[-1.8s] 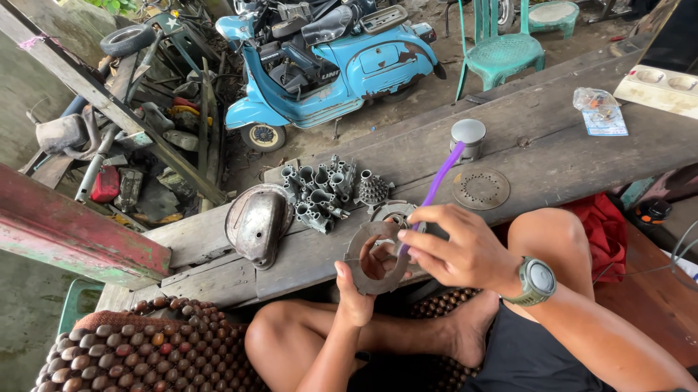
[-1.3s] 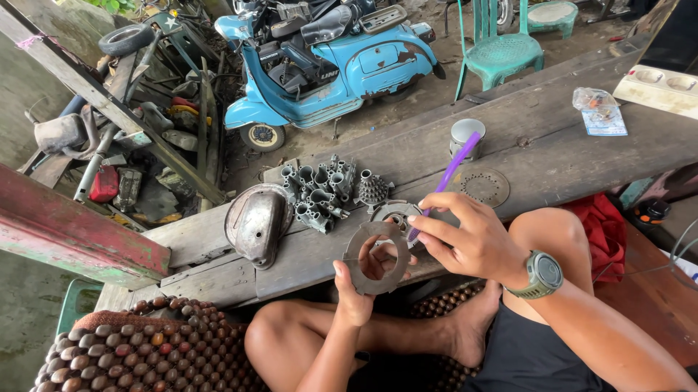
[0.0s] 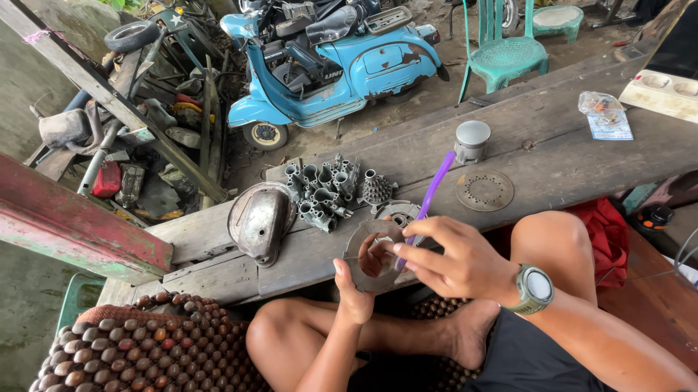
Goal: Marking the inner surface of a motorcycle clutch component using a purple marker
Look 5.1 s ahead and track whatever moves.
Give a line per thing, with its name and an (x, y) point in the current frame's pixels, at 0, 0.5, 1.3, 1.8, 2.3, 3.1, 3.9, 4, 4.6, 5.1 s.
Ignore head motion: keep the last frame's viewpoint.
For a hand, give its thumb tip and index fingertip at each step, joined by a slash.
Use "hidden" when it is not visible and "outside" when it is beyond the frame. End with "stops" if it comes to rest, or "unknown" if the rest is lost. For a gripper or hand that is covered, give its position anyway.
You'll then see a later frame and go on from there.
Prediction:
purple toothbrush-like marker: (425, 207) (419, 217) (424, 210) (429, 205) (421, 213) (430, 203) (431, 203) (419, 217) (429, 206) (419, 219)
left hand: (336, 260)/(388, 236) (327, 262)/(375, 236) (322, 261)/(371, 231) (321, 259)/(371, 234) (320, 259)/(373, 232) (321, 260)/(370, 229) (318, 261)/(369, 220) (315, 261)/(366, 208) stops
right hand: (411, 263)/(396, 247) (406, 272)/(394, 262) (410, 262)/(399, 252) (412, 258)/(400, 244) (409, 269)/(396, 257) (414, 255)/(402, 243) (421, 253)/(396, 245) (412, 267)/(388, 263) (422, 255)/(395, 248) (414, 267)/(388, 262)

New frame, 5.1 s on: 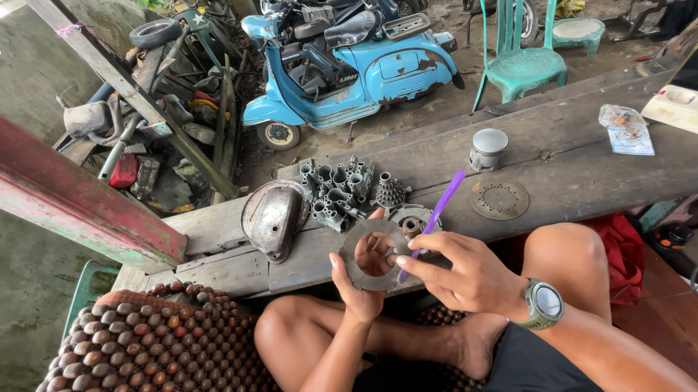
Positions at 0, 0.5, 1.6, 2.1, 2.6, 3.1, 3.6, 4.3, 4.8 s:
purple toothbrush-like marker: (432, 222) (445, 208) (442, 212) (440, 214) (439, 216) (443, 213) (436, 218) (430, 221) (436, 214)
left hand: (327, 257)/(379, 211) (326, 256)/(378, 210) (329, 255)/(373, 209) (328, 257)/(368, 212) (329, 258)/(369, 214) (331, 258)/(371, 214) (333, 255)/(375, 210) (332, 254)/(378, 209) (341, 255)/(381, 215)
right hand: (425, 269)/(399, 263) (434, 252)/(412, 241) (430, 253)/(409, 246) (430, 254)/(408, 246) (429, 257)/(407, 249) (430, 254)/(406, 245) (425, 260)/(403, 252) (421, 264)/(397, 259) (425, 251)/(408, 242)

